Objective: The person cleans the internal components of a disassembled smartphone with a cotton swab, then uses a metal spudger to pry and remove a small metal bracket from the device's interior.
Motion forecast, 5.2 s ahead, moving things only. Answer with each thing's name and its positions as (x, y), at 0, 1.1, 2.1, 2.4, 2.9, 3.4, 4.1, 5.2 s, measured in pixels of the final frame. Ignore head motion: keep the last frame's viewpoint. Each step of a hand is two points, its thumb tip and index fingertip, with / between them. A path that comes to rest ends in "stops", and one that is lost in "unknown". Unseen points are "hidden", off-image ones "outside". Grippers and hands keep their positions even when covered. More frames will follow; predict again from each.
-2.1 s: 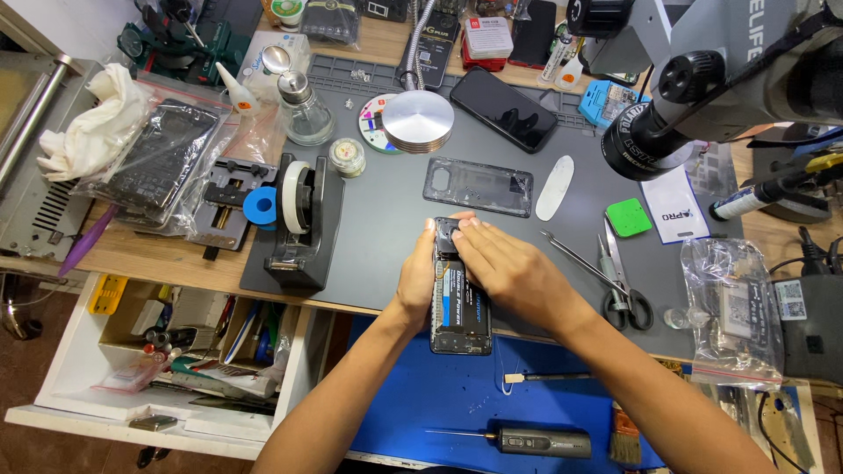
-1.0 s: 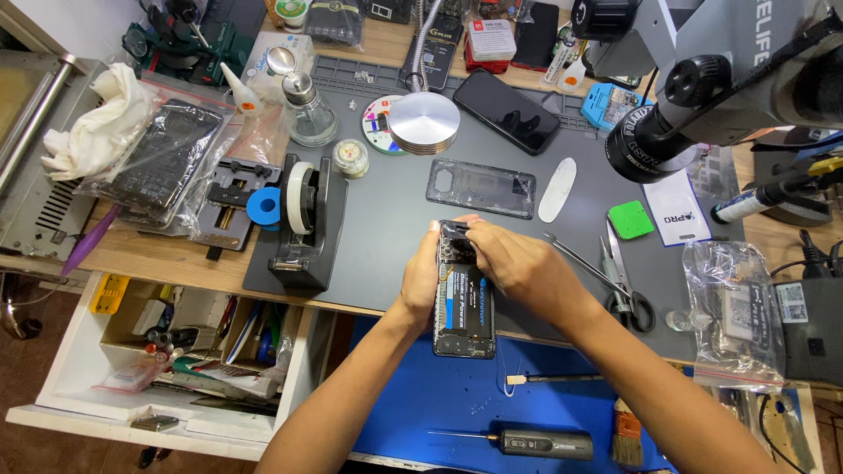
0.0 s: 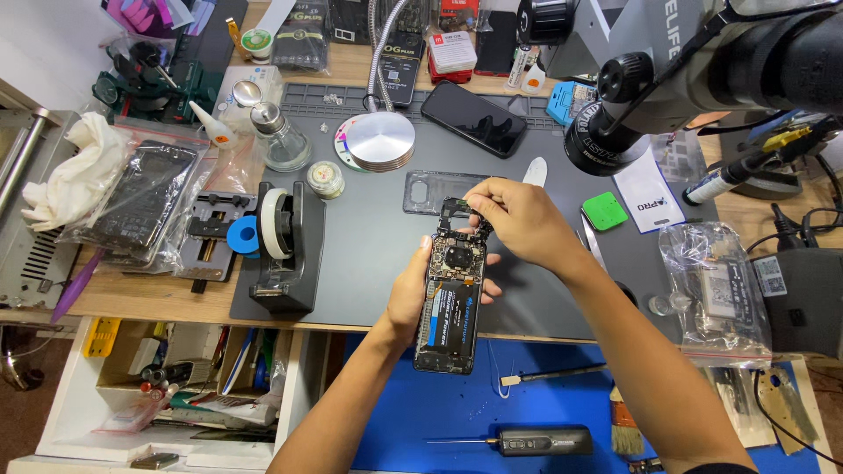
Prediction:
opened smartphone with exposed battery: (450, 303) (473, 290) (496, 279) (486, 282) (473, 302) stops
black motherboard cover bracket: (464, 217) (491, 207) (492, 236) (497, 241) (498, 248) (491, 243) (489, 236) (504, 225)
left hand: (428, 237)/(476, 231) (415, 224)/(461, 236) (420, 212)/(433, 225) (422, 210)/(434, 218) (416, 216)/(427, 207) (488, 242)/(491, 216) (499, 239)/(495, 224) (510, 237)/(481, 196)
right hand: (474, 194)/(469, 208) (514, 194)/(501, 191) (512, 233)/(508, 228) (518, 230)/(513, 231) (518, 232)/(511, 237) (515, 237)/(508, 235) (507, 246)/(505, 231) (522, 239)/(525, 232)

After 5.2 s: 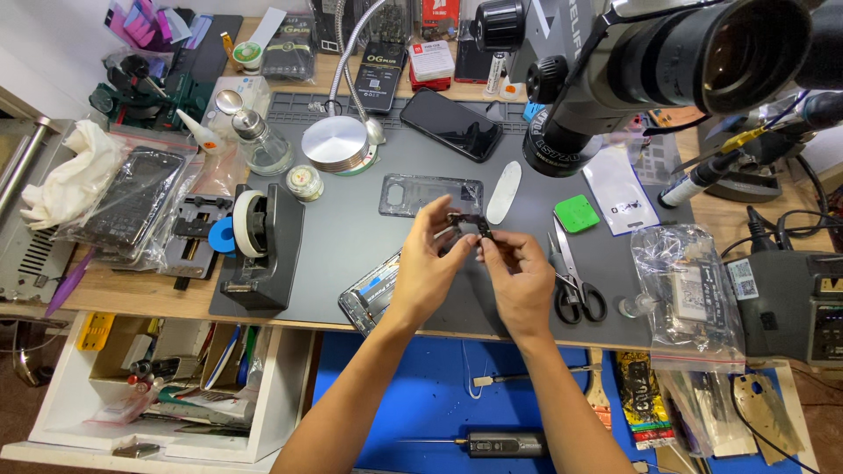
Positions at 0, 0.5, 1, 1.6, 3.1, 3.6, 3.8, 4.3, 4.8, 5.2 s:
opened smartphone with exposed battery: (373, 292) (373, 292) (373, 292) (373, 292) (373, 271) (383, 267) (378, 259) (354, 256) (313, 238) (301, 230)
black motherboard cover bracket: (469, 226) (473, 226) (471, 225) (473, 225) (455, 196) stops
left hand: (475, 238)/(449, 199) (453, 231)/(466, 226) (465, 238)/(466, 224) (445, 226)/(461, 222) (401, 285)/(374, 247) (409, 321)/(383, 262) (409, 314)/(388, 255) (413, 274)/(416, 237) (403, 262)/(406, 233) (398, 263)/(405, 233)
right hand: (488, 241)/(492, 233) (492, 244)/(490, 240) (487, 247)/(486, 243) (488, 244)/(488, 239) (495, 195)/(494, 183) (458, 261)/(463, 261) (460, 257)/(454, 248) (455, 211)/(439, 203) (465, 185)/(458, 208) (462, 211)/(476, 226)

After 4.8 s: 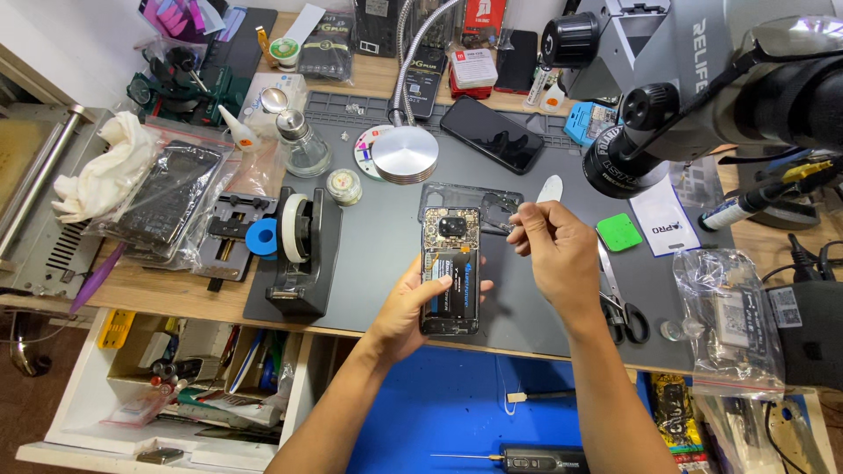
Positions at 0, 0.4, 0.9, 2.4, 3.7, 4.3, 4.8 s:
right hand: (525, 202)/(514, 224) (513, 226)/(526, 241) (519, 223)/(532, 256) (491, 203)/(469, 273) (513, 210)/(509, 240) (520, 240)/(509, 250) (511, 231)/(485, 268)

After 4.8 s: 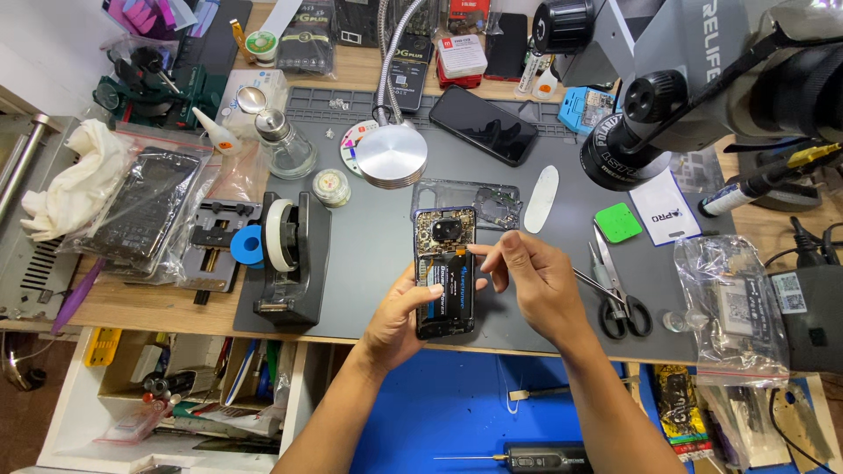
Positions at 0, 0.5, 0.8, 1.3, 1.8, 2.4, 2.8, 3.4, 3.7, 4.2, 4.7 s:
right hand: (507, 233)/(482, 271) (504, 229)/(483, 273) (507, 222)/(484, 268) (486, 233)/(479, 244) (481, 225)/(481, 266) (481, 230)/(472, 264) (477, 232)/(470, 264) (484, 222)/(474, 249) (503, 209)/(491, 258) (491, 211)/(488, 260) (489, 200)/(484, 249)

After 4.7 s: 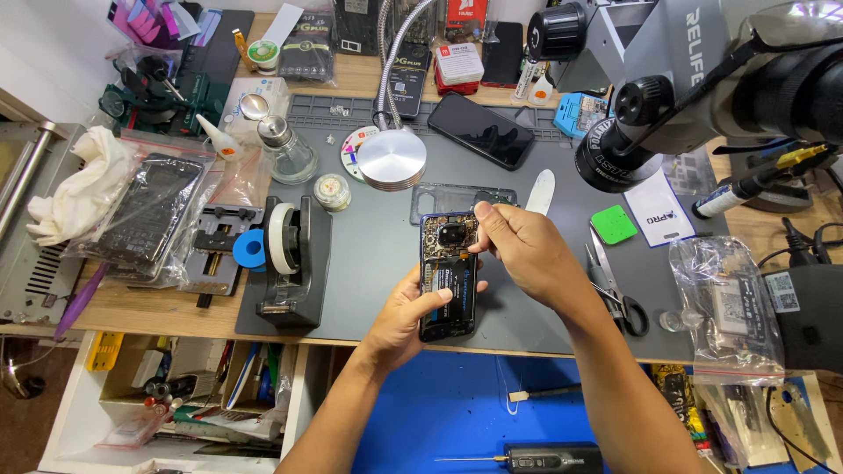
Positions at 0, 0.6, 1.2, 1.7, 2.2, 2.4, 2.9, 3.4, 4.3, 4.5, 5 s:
opened smartphone with exposed battery: (448, 275) (448, 276) (447, 275) (446, 277) (424, 262) (423, 262) (416, 261) (419, 262) (436, 270) stops
left hand: (455, 294)/(457, 256) (456, 294)/(457, 257) (455, 292)/(457, 251) (453, 283)/(448, 257) (451, 278)/(426, 243) (451, 279)/(425, 245) (441, 271)/(418, 239) (429, 264)/(422, 241) (445, 275)/(438, 256) stops
right hand: (487, 202)/(482, 251) (482, 197)/(481, 250) (481, 199)/(478, 249) (473, 242)/(468, 286) (507, 254)/(499, 281) (500, 268)/(490, 268) (497, 267)/(501, 295) (492, 283)/(487, 258) (453, 247)/(450, 209) (453, 244)/(448, 211) (456, 246)/(449, 224)

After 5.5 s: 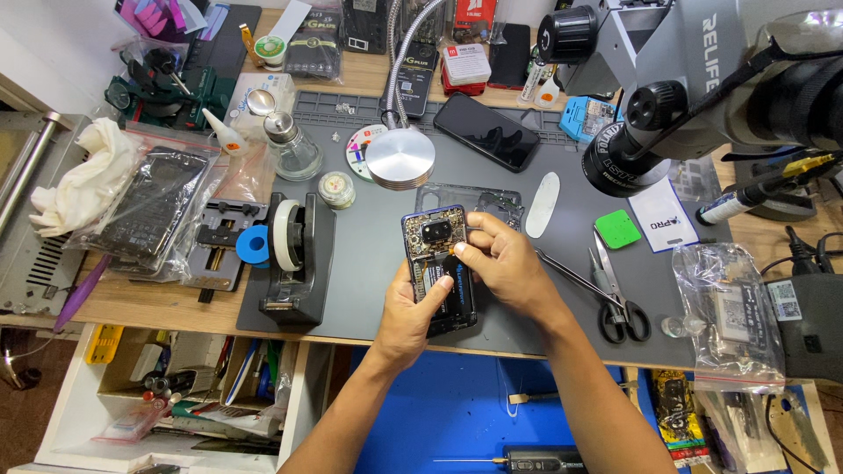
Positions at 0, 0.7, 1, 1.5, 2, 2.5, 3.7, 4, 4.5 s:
opened smartphone with exposed battery: (440, 270) (448, 276) (450, 276) (450, 276) (449, 277) (446, 281) (455, 284) stops
left hand: (451, 273)/(443, 257) (457, 283)/(452, 259) (467, 286)/(463, 256) (454, 282)/(452, 255) (446, 266)/(456, 250) (437, 259)/(453, 253) (438, 266)/(459, 256) stops
right hand: (455, 249)/(447, 221) (452, 262)/(441, 246) (459, 256)/(449, 244) (457, 255)/(453, 245) (479, 229)/(459, 213) (505, 221)/(498, 249) (458, 259)/(463, 210) (457, 256)/(461, 209) (456, 265)/(455, 213)

